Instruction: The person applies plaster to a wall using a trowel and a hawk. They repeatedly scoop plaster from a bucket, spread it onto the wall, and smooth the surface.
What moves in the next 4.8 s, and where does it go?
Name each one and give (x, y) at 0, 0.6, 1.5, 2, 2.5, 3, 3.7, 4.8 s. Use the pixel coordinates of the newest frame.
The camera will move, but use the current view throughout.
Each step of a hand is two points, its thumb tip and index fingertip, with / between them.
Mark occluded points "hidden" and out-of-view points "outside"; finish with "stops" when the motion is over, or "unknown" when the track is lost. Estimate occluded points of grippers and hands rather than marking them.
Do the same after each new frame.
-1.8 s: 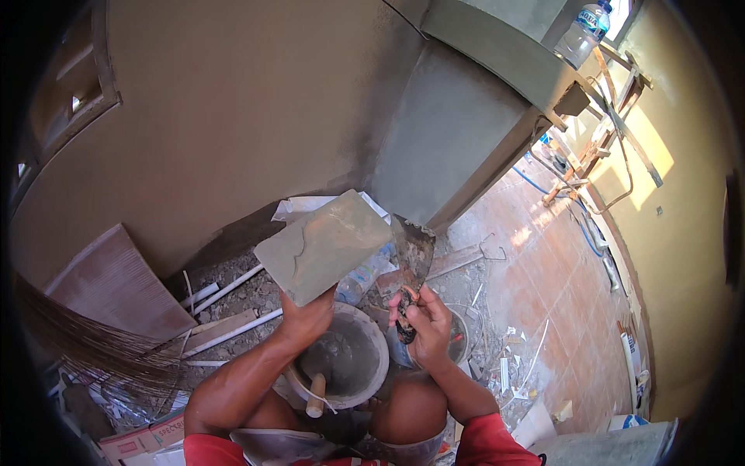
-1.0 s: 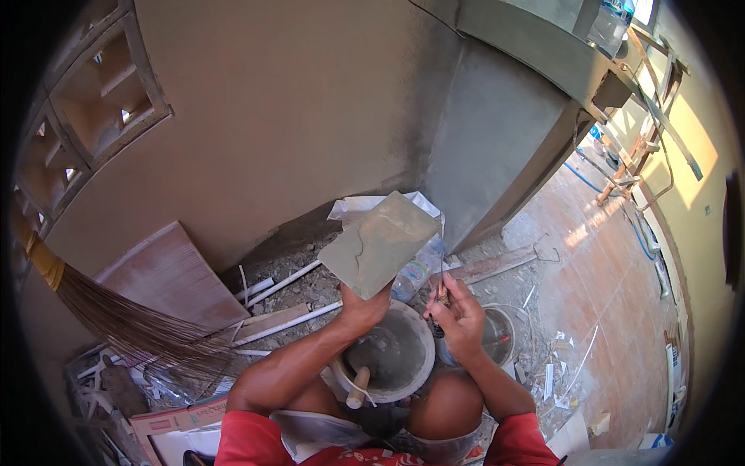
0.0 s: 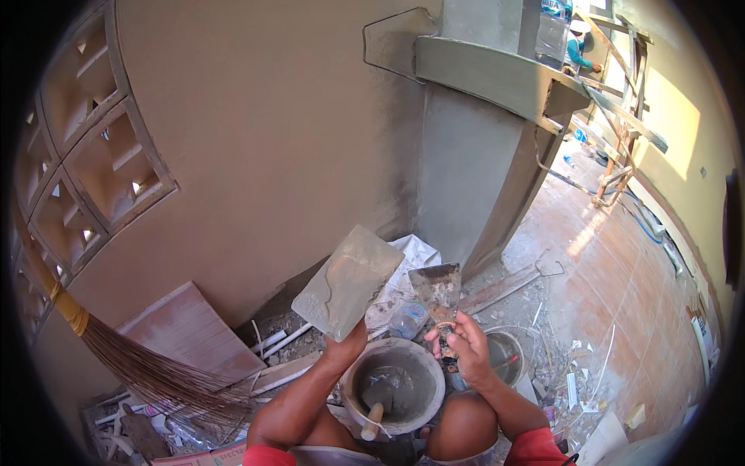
gray rectangular plaster hawk: (348, 282) (357, 284) (370, 272) (366, 280) (378, 282) (353, 283) (356, 283) (368, 282)
metal scraper trowel: (441, 305) (445, 304) (461, 294) (512, 235) (458, 44) (441, 34) (443, 35) (517, 31)
left hand: (358, 310)/(362, 294) (367, 310)/(361, 291) (379, 291)/(372, 274) (378, 303)/(366, 284) (385, 306)/(374, 284) (361, 304)/(358, 286) (362, 305)/(356, 288) (373, 305)/(364, 286)
right hand: (448, 338)/(444, 315) (455, 333)/(452, 309) (467, 320)/(471, 296) (518, 273)/(531, 233) (492, 65)/(474, 49) (464, 37)/(452, 34) (464, 38)/(453, 35) (530, 36)/(524, 31)

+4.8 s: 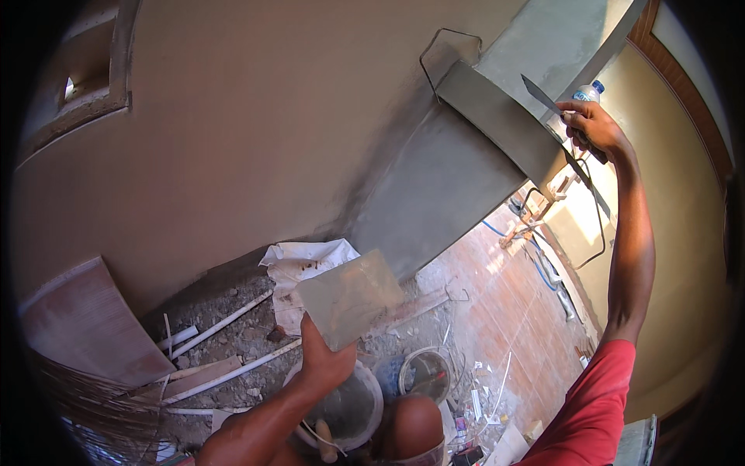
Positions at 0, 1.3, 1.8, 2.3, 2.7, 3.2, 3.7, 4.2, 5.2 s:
gray rectangular plaster hawk: (350, 298) (347, 298) (341, 295) (315, 288) (307, 287) (307, 287) (302, 281) (299, 280) (309, 283)
metal scraper trowel: (555, 108) (494, 82) (479, 74) (504, 146) (385, 310) (381, 314) (354, 325) (351, 332) (359, 333)
left hand: (354, 325)/(346, 302) (352, 324)/(348, 300) (348, 323)/(344, 300) (328, 319)/(311, 298) (325, 317)/(309, 292) (317, 310)/(295, 280) (312, 298)/(293, 265) (311, 297)/(292, 267) (317, 301)/(302, 273)
right hand: (566, 119)/(558, 110) (513, 90)/(504, 84) (499, 82)/(491, 76) (533, 183)/(520, 160) (398, 316)/(392, 305) (387, 333)/(380, 326) (361, 347)/(353, 332) (360, 353)/(352, 335) (368, 354)/(360, 338)

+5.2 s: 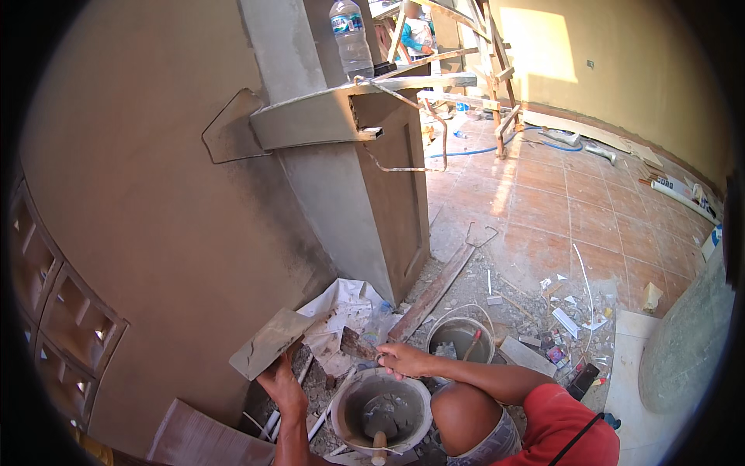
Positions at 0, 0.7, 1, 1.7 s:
metal scraper trowel: (365, 348) (374, 324) (377, 341) (371, 339)
right hand: (380, 361)/(374, 350) (384, 345)/(380, 335) (388, 354)/(386, 350) (384, 353)/(382, 341)

